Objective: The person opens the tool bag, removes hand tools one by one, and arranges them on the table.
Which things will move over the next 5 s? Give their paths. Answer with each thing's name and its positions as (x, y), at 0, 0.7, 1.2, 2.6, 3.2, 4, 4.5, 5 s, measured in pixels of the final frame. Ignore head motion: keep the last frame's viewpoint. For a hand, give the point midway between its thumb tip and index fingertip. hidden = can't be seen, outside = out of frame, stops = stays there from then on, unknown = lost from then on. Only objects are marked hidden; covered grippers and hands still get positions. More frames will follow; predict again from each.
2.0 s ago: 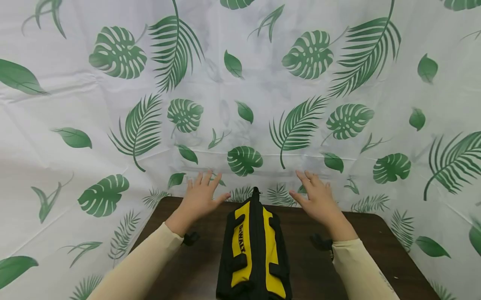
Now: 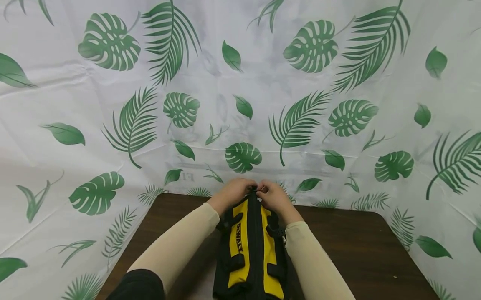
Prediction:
left hand: (258, 188) (255, 187) (255, 188) (254, 188) (257, 189) (247, 235) (226, 239) (212, 222)
right hand: (259, 193) (261, 211) (263, 231) outside (256, 270) (267, 238) (283, 239) (299, 228)

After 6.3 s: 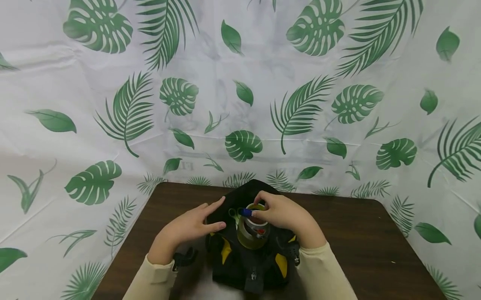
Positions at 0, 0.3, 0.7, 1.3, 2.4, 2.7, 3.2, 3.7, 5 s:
blue and white glue stick: (250, 213) (250, 214) (252, 220) (263, 198) (325, 205) (319, 209) (315, 212) (310, 210) (305, 210)
right hand: (255, 210) (249, 213) (255, 221) (265, 192) (333, 200) (324, 208) (320, 213) (313, 215) (334, 206)

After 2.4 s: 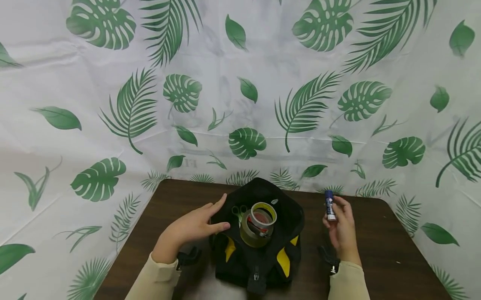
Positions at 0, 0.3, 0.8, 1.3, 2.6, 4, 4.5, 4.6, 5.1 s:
blue and white glue stick: (330, 205) (324, 208) (320, 211) (314, 209) (310, 210) stops
right hand: (338, 199) (328, 207) (324, 212) (317, 214) (339, 205) (266, 195) (251, 201) (251, 204) (256, 214)

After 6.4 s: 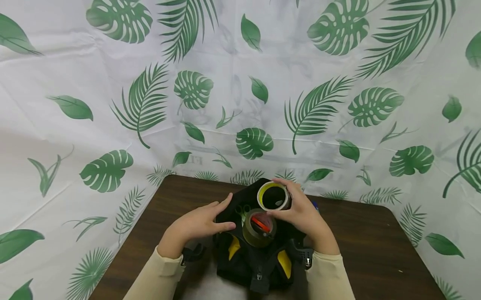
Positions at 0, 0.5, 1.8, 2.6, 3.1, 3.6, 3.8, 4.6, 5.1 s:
white tape roll with yellow core: (273, 197) (290, 190) (342, 215) (340, 216) stops
right hand: (272, 196) (293, 190) (347, 214) (346, 220) (348, 218) (354, 216) (351, 214) (328, 198) (281, 198)

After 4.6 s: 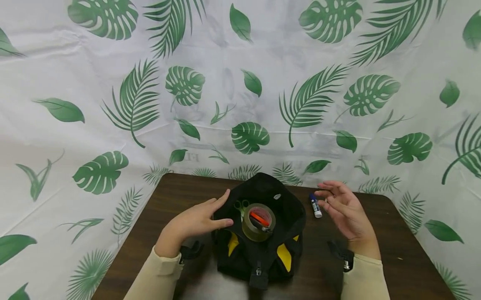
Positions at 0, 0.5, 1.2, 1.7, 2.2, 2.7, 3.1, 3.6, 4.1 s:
orange tape roll: (260, 219) (260, 219) (260, 219) (258, 218) (257, 217) (263, 204) (283, 202) (325, 198) (361, 202)
right hand: (326, 191) (278, 192) (254, 201) (256, 216) (257, 217) (267, 200) (288, 193) (335, 191) (370, 192)

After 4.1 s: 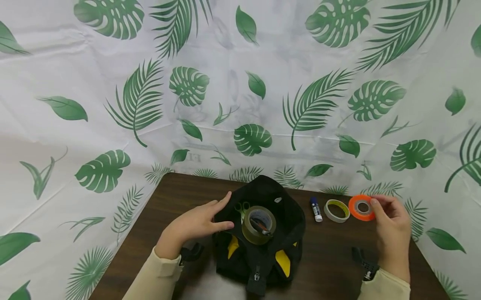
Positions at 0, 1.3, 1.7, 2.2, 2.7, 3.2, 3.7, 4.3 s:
orange tape roll: (363, 208) (364, 220) stops
right hand: (373, 198) (370, 220) (371, 222) (376, 220) (381, 216) (362, 205) (351, 193) (294, 197)

